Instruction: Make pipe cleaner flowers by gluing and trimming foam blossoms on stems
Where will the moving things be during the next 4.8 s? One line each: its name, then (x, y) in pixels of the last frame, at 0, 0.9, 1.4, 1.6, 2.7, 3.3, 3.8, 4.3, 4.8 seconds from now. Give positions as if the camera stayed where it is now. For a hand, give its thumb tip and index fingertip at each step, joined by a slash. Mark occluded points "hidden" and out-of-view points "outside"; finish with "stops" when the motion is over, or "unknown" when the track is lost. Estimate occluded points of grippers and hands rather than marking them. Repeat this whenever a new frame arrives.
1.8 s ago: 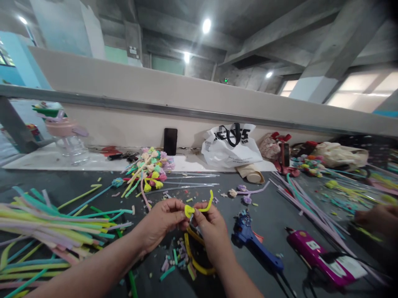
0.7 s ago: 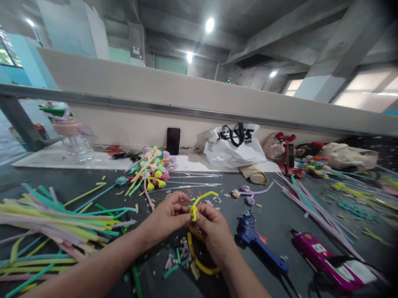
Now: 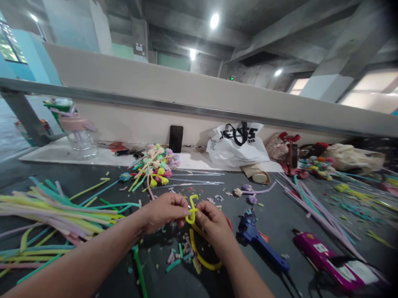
yellow pipe cleaner: (193, 211) (187, 197) (186, 182) (207, 172) (180, 164) (191, 193) (198, 178) (188, 175) (185, 178)
left hand: (193, 213)/(188, 214) (184, 190)/(186, 182) (175, 172)/(180, 174) (180, 168)/(181, 175) (179, 165)/(180, 169) (173, 173)/(180, 178) (193, 172)/(191, 170) (185, 182)/(182, 189) (182, 184)/(179, 191)
right hand: (195, 211)/(197, 216) (203, 213)/(203, 216) (208, 208)/(209, 213) (213, 199)/(209, 199) (184, 165)/(180, 166) (180, 170)/(183, 179) (193, 159)/(194, 164) (190, 170)/(191, 173) (185, 173)/(187, 176)

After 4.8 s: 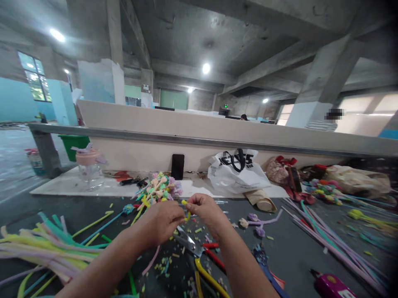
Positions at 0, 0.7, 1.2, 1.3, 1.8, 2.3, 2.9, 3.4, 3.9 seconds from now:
yellow pipe cleaner: (186, 211) (185, 200) (187, 204) (187, 204) (184, 193) (183, 198) (183, 199) (183, 203) (185, 204)
left hand: (184, 218)/(181, 226) (181, 201)/(181, 207) (182, 210)/(193, 212) (181, 210)/(192, 209) (180, 199)/(178, 206) (173, 204)/(179, 208) (174, 202)/(182, 202) (174, 205)/(182, 209) (173, 208)/(183, 213)
right hand: (187, 205)/(188, 208) (185, 198)/(187, 204) (195, 192)/(195, 196) (194, 191)/(195, 196) (188, 193)/(189, 199) (186, 199)/(187, 203) (185, 199)/(187, 203) (185, 203)/(187, 206) (187, 205)/(190, 207)

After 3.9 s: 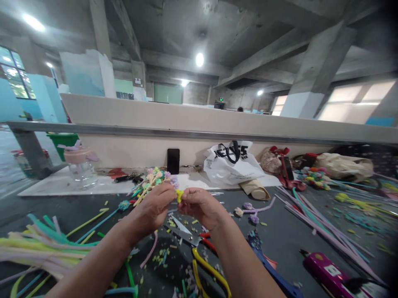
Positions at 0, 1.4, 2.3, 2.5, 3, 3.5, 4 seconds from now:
yellow pipe cleaner: (179, 196) (193, 192) (175, 197) (174, 199) (176, 194) (182, 196) (172, 204)
left hand: (167, 202)/(178, 205) (182, 207)/(184, 216) (180, 195)/(175, 199) (179, 195)/(175, 199) (177, 194)/(172, 200) (180, 199)/(180, 201) (178, 194)/(175, 202)
right hand: (181, 197)/(184, 199) (199, 187)/(196, 189) (180, 195)/(178, 198) (180, 194)/(178, 197) (180, 195)/(178, 199) (189, 194)/(186, 198) (180, 197)/(177, 201)

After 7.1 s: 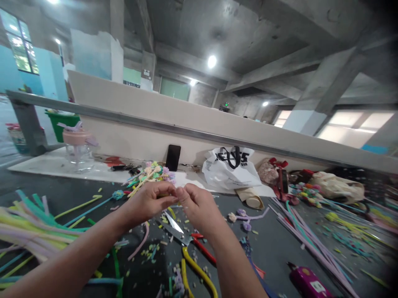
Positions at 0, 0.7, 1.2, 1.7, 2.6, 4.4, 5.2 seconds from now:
yellow pipe cleaner: hidden (177, 196) (168, 214) (162, 217) (180, 229) outside outside
left hand: (178, 199)/(178, 201) (175, 193)/(171, 193) (176, 196)/(173, 197) (173, 201)/(168, 203) (192, 198)/(182, 201) unknown
right hand: (178, 186)/(188, 202) (178, 189)/(181, 198) (176, 190)/(181, 204) (174, 200)/(180, 210) (190, 187)/(190, 193) (165, 280)/(170, 295) outside

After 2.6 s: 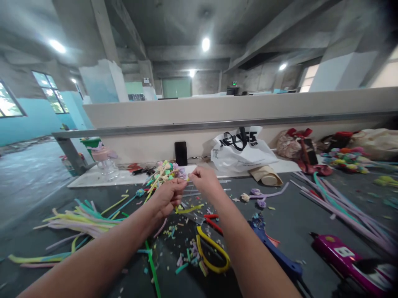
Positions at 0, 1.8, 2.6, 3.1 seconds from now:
yellow pipe cleaner: (185, 209) outside outside (138, 280)
right hand: (191, 175)/(192, 180) (172, 242)/(179, 253) (158, 261)/(160, 272) (180, 258)/(181, 270)

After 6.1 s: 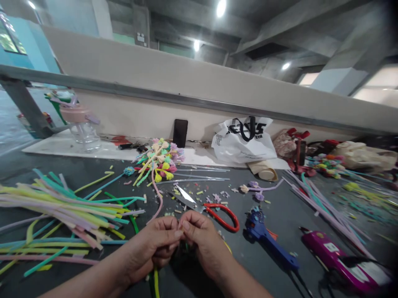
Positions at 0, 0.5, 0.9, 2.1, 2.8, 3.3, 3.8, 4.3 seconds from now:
yellow pipe cleaner: (156, 273) (153, 266) (155, 239) hidden (174, 251) (172, 247) (173, 247) (171, 244)
left hand: (184, 230)/(175, 238) (194, 238)/(188, 246) (187, 203)/(188, 212) (199, 218)/(201, 216) (199, 214)/(191, 224) (187, 201)/(181, 210) (186, 201)/(181, 212) (188, 200)/(184, 209)
right hand: (183, 221)/(183, 230) (199, 213)/(197, 219) (207, 212)/(202, 212) unknown

